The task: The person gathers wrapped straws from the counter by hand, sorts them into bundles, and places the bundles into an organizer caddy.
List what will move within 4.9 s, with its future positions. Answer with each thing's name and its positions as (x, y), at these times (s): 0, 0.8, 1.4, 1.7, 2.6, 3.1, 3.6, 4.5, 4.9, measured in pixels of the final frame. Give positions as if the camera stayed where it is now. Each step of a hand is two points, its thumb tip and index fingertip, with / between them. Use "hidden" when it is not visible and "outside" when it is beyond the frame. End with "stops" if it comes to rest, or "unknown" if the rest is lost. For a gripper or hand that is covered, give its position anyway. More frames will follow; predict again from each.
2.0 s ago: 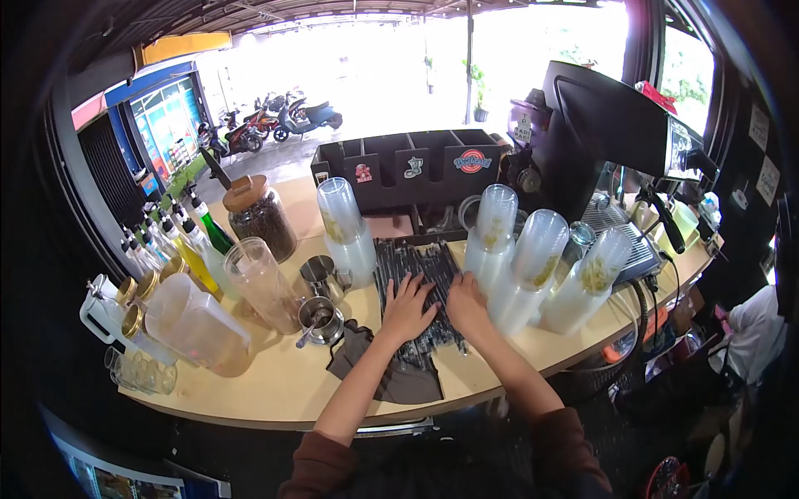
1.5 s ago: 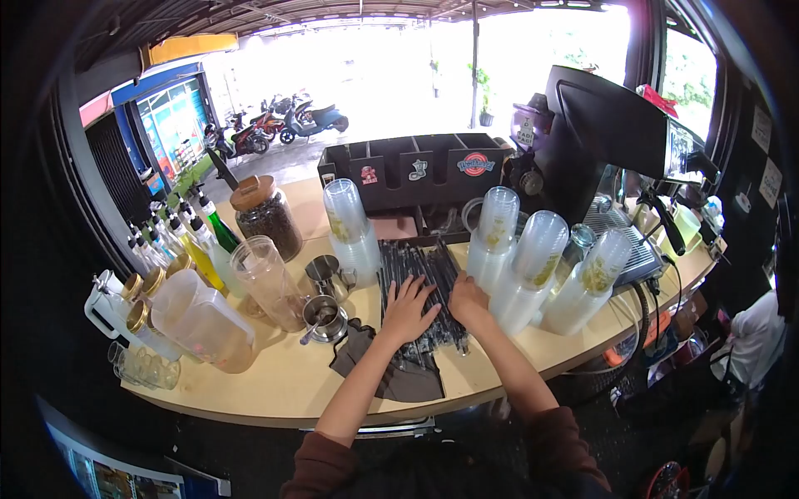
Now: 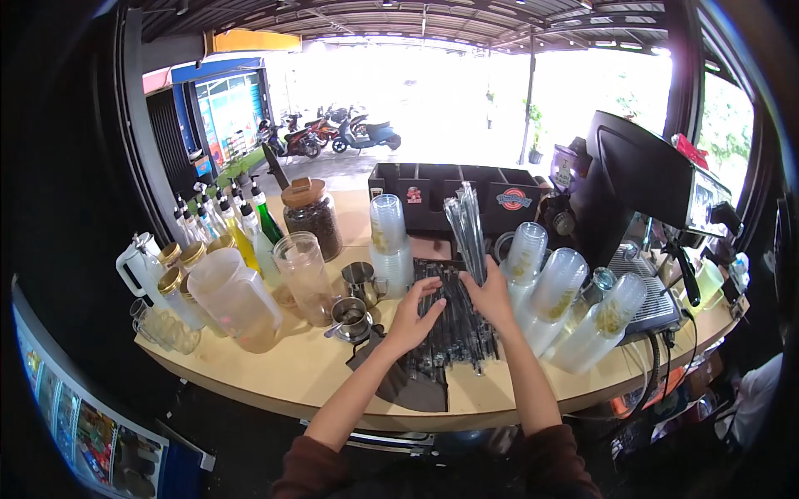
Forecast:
bundle of wrapped black straws: (471, 240) (294, 327) (299, 354) (298, 344) (291, 349) (292, 347) (307, 348) (317, 338) (336, 340)
left hand: (443, 303)/(437, 281) (312, 332)/(303, 340) (321, 355)/(317, 359) (320, 353)/(322, 359) (308, 359)/(314, 356) (309, 360)/(315, 359) (326, 358)/(333, 355) (331, 343)/(344, 336) (354, 353)/(364, 348)
right hand: (464, 273)/(474, 268) (303, 378)/(299, 354) (279, 369)/(260, 322) (299, 363)/(307, 325) (302, 349)/(306, 336) (306, 346)/(308, 342) (330, 342)/(328, 331) (341, 386)/(325, 372) (349, 340)/(351, 332)

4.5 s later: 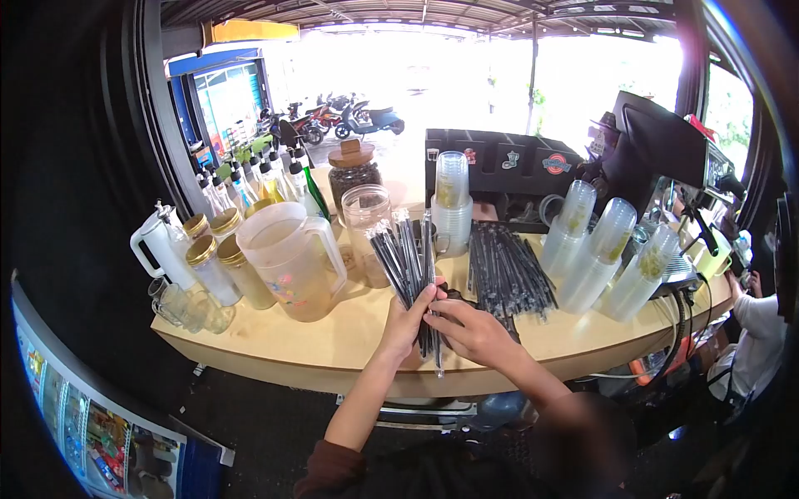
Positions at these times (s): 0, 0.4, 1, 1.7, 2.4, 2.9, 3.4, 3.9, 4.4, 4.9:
bundle of wrapped black straws: (416, 281) (435, 282) (438, 282) (437, 289) (491, 268) (538, 249) (517, 229) (503, 218) (516, 225) (517, 218)
left hand: (430, 285)/(438, 279) (454, 294)/(460, 291) (452, 288)/(463, 292) (447, 287)/(457, 292) (497, 272)/(504, 274) (540, 258)/(540, 263) (515, 228)/(522, 237) (510, 223)/(513, 224) (504, 233)/(514, 243) (495, 231)/(508, 242)
right hand: (447, 329)/(433, 314) (458, 276)/(453, 271) (475, 253)/(468, 255) (493, 252)/(487, 268) (502, 246)/(504, 245) (550, 236)/(551, 244) (554, 237)/(552, 217) (532, 230)/(530, 214) (520, 204)/(519, 212) (510, 204)/(506, 210)

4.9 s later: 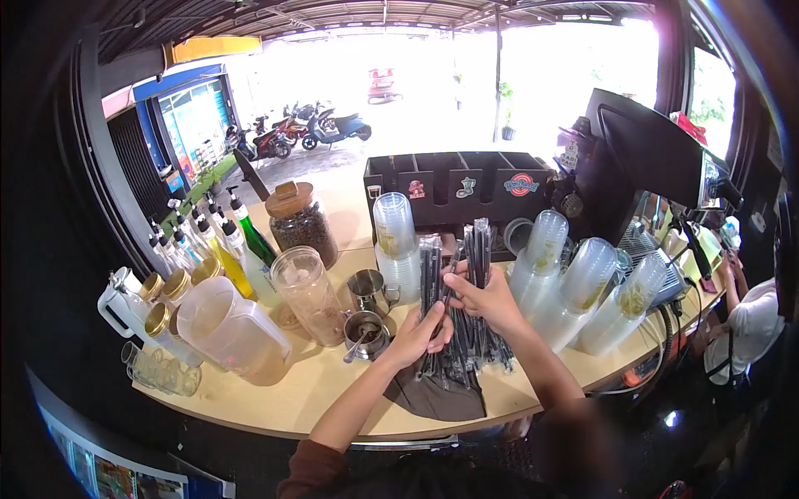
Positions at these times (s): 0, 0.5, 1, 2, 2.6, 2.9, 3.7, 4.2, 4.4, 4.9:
bundle of wrapped black straws: (464, 284) (465, 290) (450, 293) (423, 309) (461, 275) (453, 281) (485, 280) (513, 279) (509, 280) (544, 291)
left hand: (438, 302)/(457, 309) (441, 302)/(450, 298) (431, 307)/(438, 304) (427, 281)/(437, 279) (440, 309)/(447, 315) (430, 306)/(442, 312) (453, 290)/(464, 295) (459, 285)/(473, 299) (477, 294)/(486, 314) (482, 278)/(496, 278)
right hand: (453, 273)/(451, 276) (451, 279)/(454, 282) (435, 279)/(443, 288) (448, 340)/(425, 318) (438, 259)/(431, 249) (433, 267)/(434, 279) (462, 266)/(463, 264) (506, 249)/(501, 257) (489, 269)/(491, 267) (540, 258)/(532, 271)

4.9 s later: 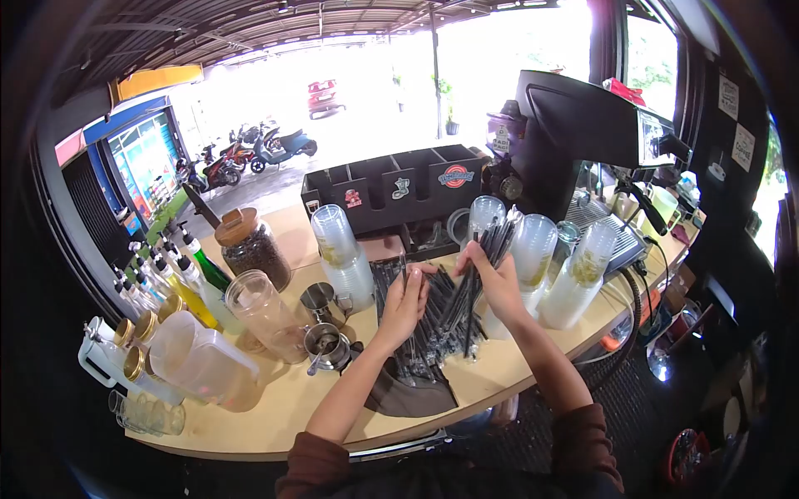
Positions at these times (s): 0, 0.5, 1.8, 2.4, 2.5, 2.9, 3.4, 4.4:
bundle of wrapped black straws: (481, 274) (499, 292) (478, 283) (476, 185) (467, 154) (453, 119) (443, 149) (440, 150)
left hand: (418, 273)/(435, 270) (503, 326)/(495, 273) (496, 293)/(490, 283) (479, 244)/(462, 208) (453, 212)/(430, 176) (408, 197)/(392, 164) (407, 214)/(393, 167) (427, 267)/(407, 227)
right hand: (471, 244)/(466, 258) (482, 273)/(483, 282) (466, 268)/(471, 226) (472, 132)/(472, 129) (469, 95)/(470, 94) (442, 77)/(445, 80) (422, 127)/(427, 130) (426, 219)/(422, 205)

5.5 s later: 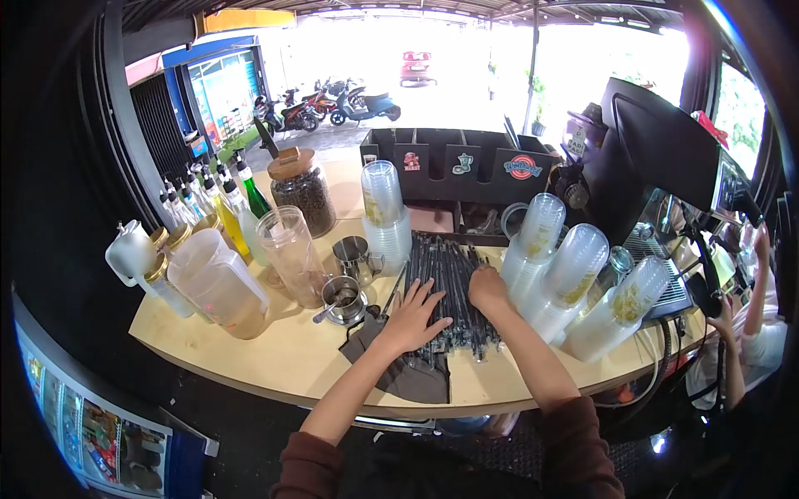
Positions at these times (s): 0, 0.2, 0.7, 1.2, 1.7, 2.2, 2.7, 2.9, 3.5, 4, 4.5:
bundle of wrapped black straws: (476, 294) (476, 294) (476, 285) (475, 240) (466, 250) (344, 299) (349, 299) (333, 293) (240, 301) (226, 313) (240, 319)
right hand: (479, 284)/(482, 274) (478, 285)/(483, 273) (480, 279)/(485, 260) (481, 262)/(484, 229) (443, 242)/(443, 235) (332, 318)/(333, 297) (348, 340)/(343, 317) (335, 340)/(334, 309) (265, 367)/(268, 341) (224, 309)/(237, 307) (248, 311)/(253, 313)

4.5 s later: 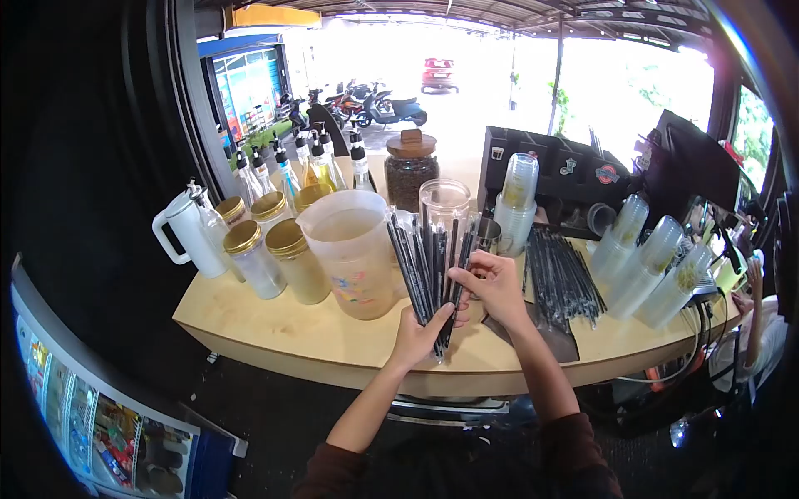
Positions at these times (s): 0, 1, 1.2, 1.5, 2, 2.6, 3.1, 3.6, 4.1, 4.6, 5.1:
bundle of wrapped black straws: (432, 282) (508, 277) (539, 280) (566, 291) (582, 279) (592, 274) (604, 284) (602, 283) (597, 279) (596, 279) (590, 279)
left hand: (450, 304)/(459, 295) (522, 300)/(523, 297) (549, 303)/(549, 299) (573, 307)/(571, 304) (572, 286)/(575, 288) (594, 284)/(591, 281) (610, 302)/(607, 302) (601, 299)/(598, 299) (597, 291)/(594, 291) (599, 293)/(597, 292) (581, 277)/(583, 276)
right hand: (455, 271)/(458, 273) (528, 259)/(527, 255) (558, 262)/(560, 267) (587, 270)/(593, 276) (635, 275)/(638, 259) (627, 292)/(617, 279) (623, 274)/(611, 269) (618, 267)/(615, 276) (620, 255)/(613, 264) (610, 263)/(606, 265) (623, 290)/(623, 275)

